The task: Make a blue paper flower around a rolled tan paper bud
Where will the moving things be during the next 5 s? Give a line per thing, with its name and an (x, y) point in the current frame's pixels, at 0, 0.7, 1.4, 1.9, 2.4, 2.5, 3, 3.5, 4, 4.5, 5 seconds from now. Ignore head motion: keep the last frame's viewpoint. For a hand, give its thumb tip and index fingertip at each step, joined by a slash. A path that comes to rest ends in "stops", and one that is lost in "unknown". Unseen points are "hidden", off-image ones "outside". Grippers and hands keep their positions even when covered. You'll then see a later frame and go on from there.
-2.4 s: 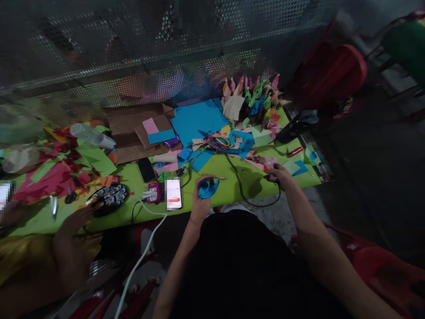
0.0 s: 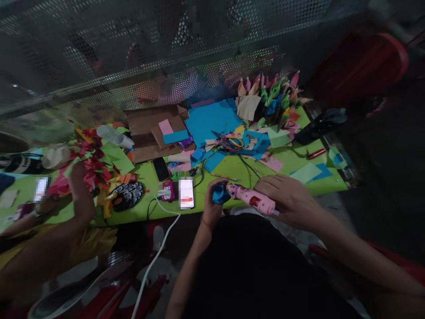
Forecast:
blue paper flower: (220, 194) (223, 191) (223, 188) (220, 187) (221, 187) (221, 186) (212, 184) (215, 187) (230, 190) stops
pink hot glue gun: (254, 200) (261, 199) (262, 195) (261, 189) (262, 185) (262, 185) (288, 156) (275, 163) (266, 162) stops
left hand: (228, 191)/(225, 183) (230, 190)/(225, 182) (229, 188)/(225, 180) (227, 186)/(221, 180) (226, 186)/(222, 178) (226, 186)/(222, 178) (221, 181)/(213, 176) (221, 184)/(213, 180) (221, 183)/(219, 180) stops
right hand: (257, 201)/(254, 198) (262, 200)/(265, 200) (262, 197)/(267, 198) (261, 192)/(265, 193) (261, 188)/(266, 191) (261, 187)/(267, 191) (277, 168)/(276, 167) (277, 167)/(283, 170) (231, 185)/(240, 183) (233, 179)/(237, 181) (234, 180)/(231, 181)

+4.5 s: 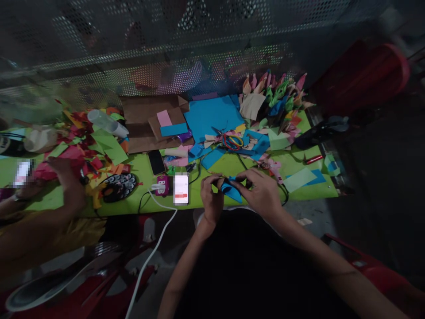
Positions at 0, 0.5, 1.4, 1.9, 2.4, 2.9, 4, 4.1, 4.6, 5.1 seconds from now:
blue paper flower: (230, 190) (229, 189) (232, 191) (233, 193) (233, 194) (235, 196) (237, 196) (237, 196) (237, 197) (239, 200)
left hand: (220, 181)/(221, 178) (220, 181)/(220, 178) (222, 181)/(220, 177) (220, 184)/(222, 178) (221, 184)/(222, 179) (222, 184)/(223, 180) (223, 184)/(225, 179) (223, 185)/(226, 180) (225, 185)/(227, 182) (226, 187)/(229, 185)
right hand: (232, 179)/(235, 182) (233, 181)/(230, 182) (232, 181)/(230, 183) (234, 184)/(230, 187) (234, 185)/(224, 188) (236, 188)/(226, 190) (236, 185)/(230, 187) (235, 186)/(230, 188) (233, 186)/(230, 188) (233, 189)/(232, 191)

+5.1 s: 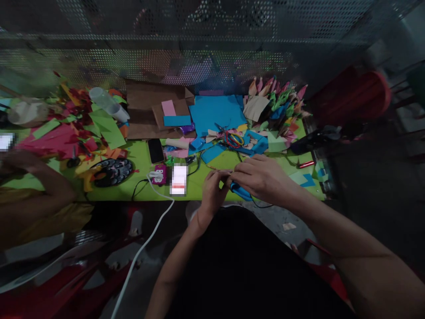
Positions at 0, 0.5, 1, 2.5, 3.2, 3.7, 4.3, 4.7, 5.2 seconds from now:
blue paper flower: (239, 190) (237, 188) (234, 186) (238, 192) (232, 181) (234, 183) (221, 180) (223, 178) (233, 177)
left hand: (227, 178)/(231, 176) (226, 179)/(229, 176) (226, 180)/(226, 173) (226, 186)/(227, 185) (226, 180)/(227, 174) (225, 177)/(225, 172) (230, 177)/(219, 172) (223, 178)/(218, 166) (221, 176)/(227, 168)
right hand: (235, 178)/(234, 180) (233, 178)/(228, 179) (236, 176)/(238, 178) (232, 178)/(229, 181) (235, 171)/(231, 173) (231, 174)/(233, 177) (237, 167)/(235, 169) (231, 175)/(232, 175) (236, 169)/(237, 170)

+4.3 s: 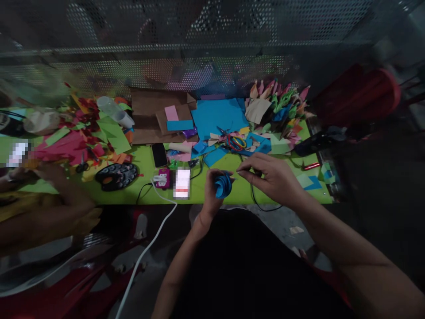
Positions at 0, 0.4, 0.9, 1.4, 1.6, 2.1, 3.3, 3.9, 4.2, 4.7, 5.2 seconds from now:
blue paper flower: (223, 184) (225, 182) (235, 181) (238, 181) (240, 185) (242, 190) (237, 182) (232, 173) (226, 168) (231, 167) (235, 170)
pink hot glue gun: hidden (271, 164) (271, 164) (271, 164) (271, 164) (271, 164) (271, 164) (271, 164) (271, 164) (272, 168) (294, 162)
left hand: (233, 181)/(222, 176) (225, 182)/(220, 170) (223, 180)/(229, 171) (225, 182)/(233, 175) (227, 182)/(235, 177) (226, 182)/(234, 181) (229, 183)/(231, 177) (227, 177)/(226, 166) (225, 172)/(222, 162) (229, 169)/(225, 161) (229, 173)/(228, 164)
right hand: (239, 172)/(236, 173) (233, 180)/(234, 179) (238, 173)/(239, 174) (238, 172)/(234, 169) (236, 175)/(231, 173) (237, 178)/(235, 179) (236, 184)/(228, 175) (279, 161)/(273, 156) (299, 177)/(297, 176) (272, 179)/(275, 177) (284, 176)/(285, 169)

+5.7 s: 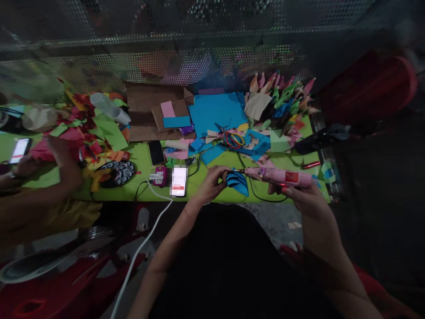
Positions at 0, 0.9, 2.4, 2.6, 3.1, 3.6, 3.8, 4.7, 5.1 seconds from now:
blue paper flower: (236, 182) (238, 190) (241, 194) (241, 192) stops
pink hot glue gun: (279, 176) (270, 197) (268, 199) (271, 199) (274, 198) (274, 198) (275, 197) (268, 194) (267, 194)
left hand: (227, 181)/(232, 174) (228, 192)/(234, 184) stops
right hand: (279, 189)/(273, 188) (273, 199)/(269, 191) (272, 201)/(271, 195) (275, 201)/(274, 195) (277, 201)/(276, 196) (278, 199)/(278, 196) (278, 200)/(279, 196) (273, 198)/(271, 194) (272, 197)/(272, 194)

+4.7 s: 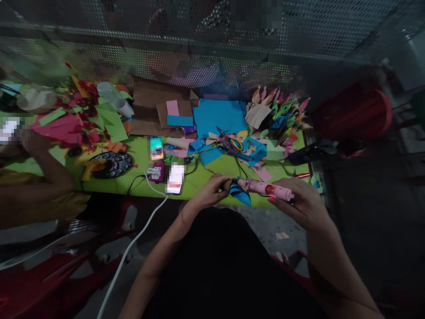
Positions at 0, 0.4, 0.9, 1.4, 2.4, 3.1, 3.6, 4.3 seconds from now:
blue paper flower: (240, 191) (238, 190) (236, 188) (230, 184) (237, 186) stops
pink hot glue gun: (267, 189) (266, 189) (263, 186) (289, 166) (264, 163) stops
left hand: (228, 192)/(234, 186) (227, 192)/(233, 185) (226, 190)/(231, 182) (225, 187)/(228, 179) (225, 188)/(230, 182) stops
right hand: (269, 197)/(268, 193) (268, 196)/(268, 193) (266, 194)/(266, 191) (286, 175)/(277, 179) (240, 179)/(245, 179) (240, 178)/(242, 183) (242, 176)/(242, 180) (242, 180)/(240, 183)

